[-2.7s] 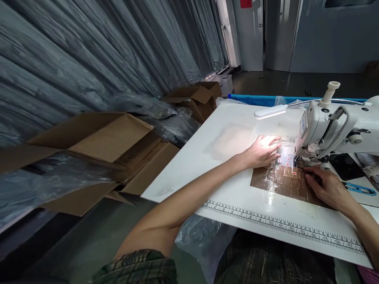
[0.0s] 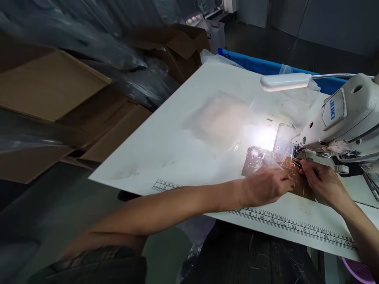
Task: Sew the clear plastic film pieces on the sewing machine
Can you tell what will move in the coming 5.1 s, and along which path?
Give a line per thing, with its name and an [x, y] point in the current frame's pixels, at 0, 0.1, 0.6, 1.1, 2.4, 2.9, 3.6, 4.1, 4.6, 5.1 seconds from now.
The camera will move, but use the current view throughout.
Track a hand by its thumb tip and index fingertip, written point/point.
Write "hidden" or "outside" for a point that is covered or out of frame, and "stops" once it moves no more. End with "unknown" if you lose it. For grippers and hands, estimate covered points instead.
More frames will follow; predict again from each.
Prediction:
clear plastic film piece: [271, 163] [271, 164] [272, 166] [276, 174] [272, 163] [273, 160] [274, 167] stops
blue thread snips: [300, 166] [298, 167] [299, 171] [334, 185] [344, 192] stops
left hand: [287, 181]/[286, 184] [285, 183]/[286, 187] [279, 180]/[281, 189] [293, 173]/[290, 165] [284, 143]/[287, 146] [291, 131]/[292, 132] [283, 155]/[281, 157] [291, 158]/[291, 151] [290, 153]/[294, 150] [287, 159]/[285, 161]
right hand: [298, 160]/[301, 176] [297, 162]/[302, 178] [284, 163]/[293, 177] [328, 185]/[333, 194] unknown

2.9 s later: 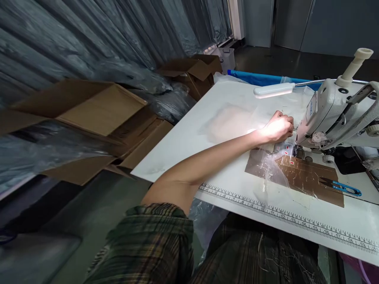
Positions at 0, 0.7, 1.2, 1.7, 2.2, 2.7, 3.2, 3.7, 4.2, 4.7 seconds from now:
clear plastic film piece: [274, 160] [273, 165] [277, 165] [278, 165] [276, 164] [276, 163] [277, 159] [279, 160] [279, 161] [281, 164]
left hand: [289, 133]/[290, 134] [282, 154]/[280, 157] [288, 156]/[290, 151] [287, 152]/[292, 150] [285, 157]/[285, 160] [284, 153]/[290, 153] [288, 143]/[287, 143] [288, 147]/[285, 147] [284, 170]/[283, 173] [284, 168]/[281, 170]

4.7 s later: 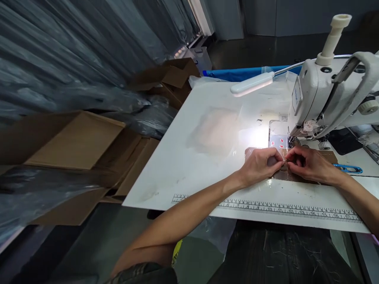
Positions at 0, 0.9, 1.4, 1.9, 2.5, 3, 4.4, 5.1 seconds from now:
clear plastic film piece: [278, 158] [274, 162] [272, 159] [280, 165] [282, 161] [283, 159] [273, 149] [279, 152]
left hand: [283, 162]/[280, 164] [283, 165]/[283, 168] [281, 161]/[277, 160] [287, 194]/[297, 171] [294, 160]/[293, 155] [291, 170]/[287, 159] [281, 130]/[280, 133] [282, 163]/[285, 163]
right hand: [287, 164]/[288, 162] [291, 169]/[294, 172] [290, 170]/[292, 179] [312, 158]/[307, 160] [296, 160]/[295, 161] [297, 155]/[299, 160] [294, 164]/[281, 162] [302, 160]/[289, 156]

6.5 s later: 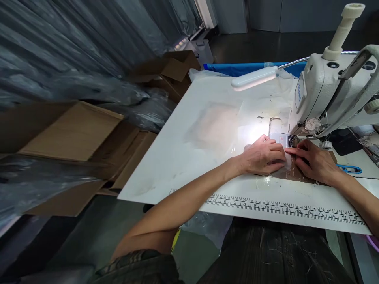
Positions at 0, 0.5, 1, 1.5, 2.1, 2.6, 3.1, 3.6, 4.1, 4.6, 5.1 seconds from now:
clear plastic film piece: [280, 151] [280, 151] [279, 152] [280, 151] [279, 150] [279, 149] [278, 146] [278, 144] stops
left hand: [284, 162]/[283, 164] [285, 167]/[280, 162] [283, 163]/[281, 166] [284, 163]/[280, 165] [282, 161]/[281, 164] [282, 161]/[280, 162] [286, 157]/[281, 154] [282, 155]/[282, 153] [284, 156]/[283, 150] [286, 155]/[284, 145] [283, 152]/[286, 144]
right hand: [295, 157]/[284, 149] [295, 159]/[284, 150] [295, 159]/[284, 150] [297, 159]/[284, 149] [297, 159]/[286, 153] [302, 157]/[290, 151] [297, 163]/[285, 161] [297, 163]/[285, 160] [297, 163]/[285, 160] [297, 162]/[285, 158] [297, 162]/[285, 156]

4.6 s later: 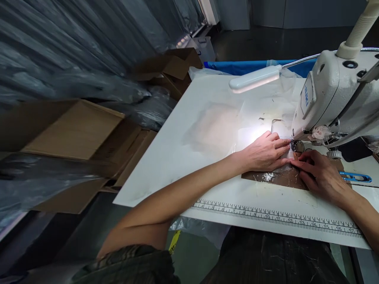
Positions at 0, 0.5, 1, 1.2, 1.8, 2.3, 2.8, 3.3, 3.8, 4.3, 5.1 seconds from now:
left hand: [290, 161]/[287, 149] [286, 157]/[289, 148] [286, 157]/[289, 149] [286, 157]/[289, 150] [287, 161]/[284, 161] [290, 157]/[285, 154] [289, 157]/[288, 160] [288, 153]/[286, 156] [288, 156]/[286, 158] [287, 167]/[288, 161] [285, 167]/[288, 162]
right hand: [300, 169]/[288, 163] [300, 168]/[288, 161] [301, 167]/[289, 161] [301, 167]/[287, 161] [301, 167]/[290, 160] [305, 162]/[295, 149] [303, 162]/[299, 158] [298, 167]/[289, 160] [298, 169]/[288, 163] unknown

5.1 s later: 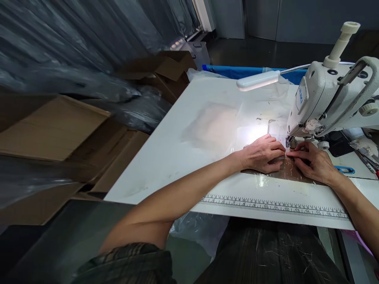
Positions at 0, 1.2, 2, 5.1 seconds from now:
left hand: [280, 161]/[283, 157] [281, 161]/[281, 148] [281, 157]/[284, 141] [215, 138]/[213, 142]
right hand: [295, 158]/[286, 154] [297, 152]/[291, 149] [304, 147]/[307, 152] unknown

